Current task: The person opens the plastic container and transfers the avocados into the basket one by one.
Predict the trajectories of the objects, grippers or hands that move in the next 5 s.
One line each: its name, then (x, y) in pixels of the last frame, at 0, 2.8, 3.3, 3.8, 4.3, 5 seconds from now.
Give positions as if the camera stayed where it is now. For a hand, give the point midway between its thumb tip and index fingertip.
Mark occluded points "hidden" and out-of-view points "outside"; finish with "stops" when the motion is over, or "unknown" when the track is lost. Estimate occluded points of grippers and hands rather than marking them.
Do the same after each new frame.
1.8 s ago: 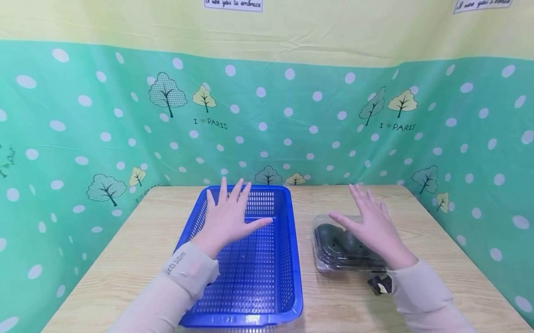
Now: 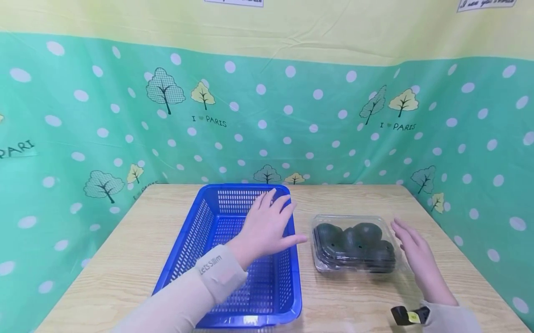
left hand: (298, 221) (316, 270) (314, 265) (314, 262) (313, 257) (317, 228)
right hand: (397, 223) (402, 258) stops

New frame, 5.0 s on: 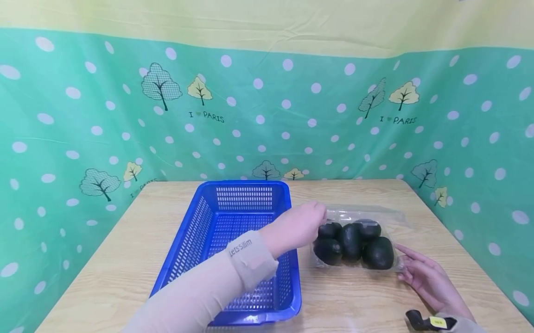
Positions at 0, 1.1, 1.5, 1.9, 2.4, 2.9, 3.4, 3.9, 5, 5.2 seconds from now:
clear plastic clamshell container: (355, 239) (354, 232) (353, 231) (353, 229) stops
left hand: (317, 225) (320, 189) (318, 178) (315, 167) (310, 166) (310, 176) (316, 180) (319, 184) (302, 170) (296, 166)
right hand: (401, 256) (400, 255) (400, 254) (400, 254) (400, 255) (400, 255) (399, 255) (399, 255) (408, 243) (407, 239)

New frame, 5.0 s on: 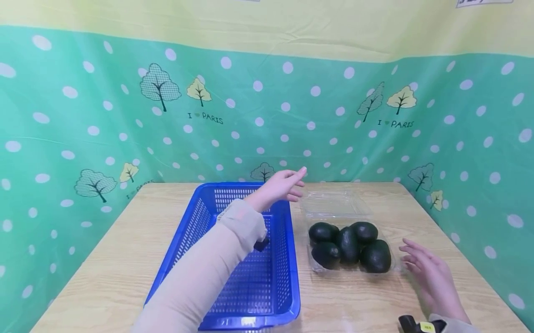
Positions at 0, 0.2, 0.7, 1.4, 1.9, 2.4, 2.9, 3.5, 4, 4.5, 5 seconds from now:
left hand: (301, 173) (295, 168) (286, 164) (279, 166) (259, 167) (245, 170) (231, 175) (206, 182) (195, 190) (185, 204) (178, 214)
right hand: (406, 245) (406, 242) (390, 233) (359, 233) (341, 242) (331, 246) (327, 248) (322, 252) stops

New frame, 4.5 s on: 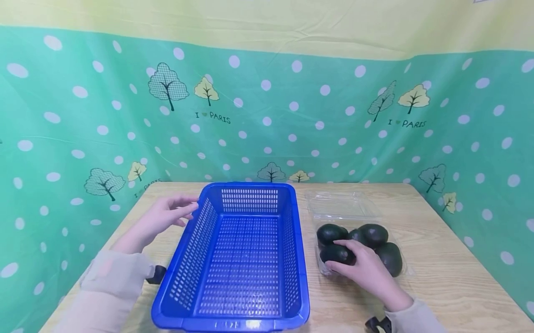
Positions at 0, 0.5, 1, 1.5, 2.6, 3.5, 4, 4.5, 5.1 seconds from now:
dark green avocado: (336, 257) (336, 257) (336, 256) (336, 256) (340, 244) (332, 234) (324, 223) (316, 213) (300, 195)
left hand: (192, 203) (185, 213) (185, 220) (185, 223) stops
right hand: (328, 253) (328, 253) (329, 253) (331, 252) (341, 241) (332, 231) (321, 218) (313, 209) (292, 189)

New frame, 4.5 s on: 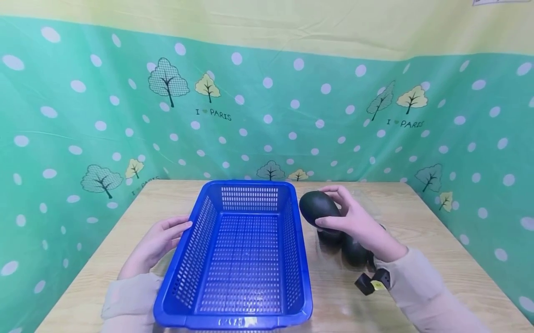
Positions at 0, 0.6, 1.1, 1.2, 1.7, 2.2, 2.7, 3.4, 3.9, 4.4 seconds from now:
dark green avocado: (319, 209) (302, 191) (284, 182) (279, 181) (262, 180) (249, 187) (239, 196) (235, 203) (236, 209) (238, 215)
right hand: (316, 206) (295, 185) (277, 175) (272, 174) (255, 173) (242, 181) (231, 190) (227, 198) (227, 205) (229, 213)

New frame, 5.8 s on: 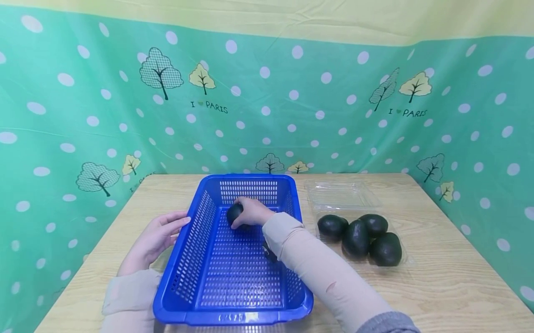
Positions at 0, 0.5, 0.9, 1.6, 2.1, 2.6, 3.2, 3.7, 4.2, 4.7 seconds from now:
right hand: (228, 216) (228, 215) (227, 214) (223, 206) (221, 196) (219, 188) (220, 178) (227, 171) (243, 172) (255, 174)

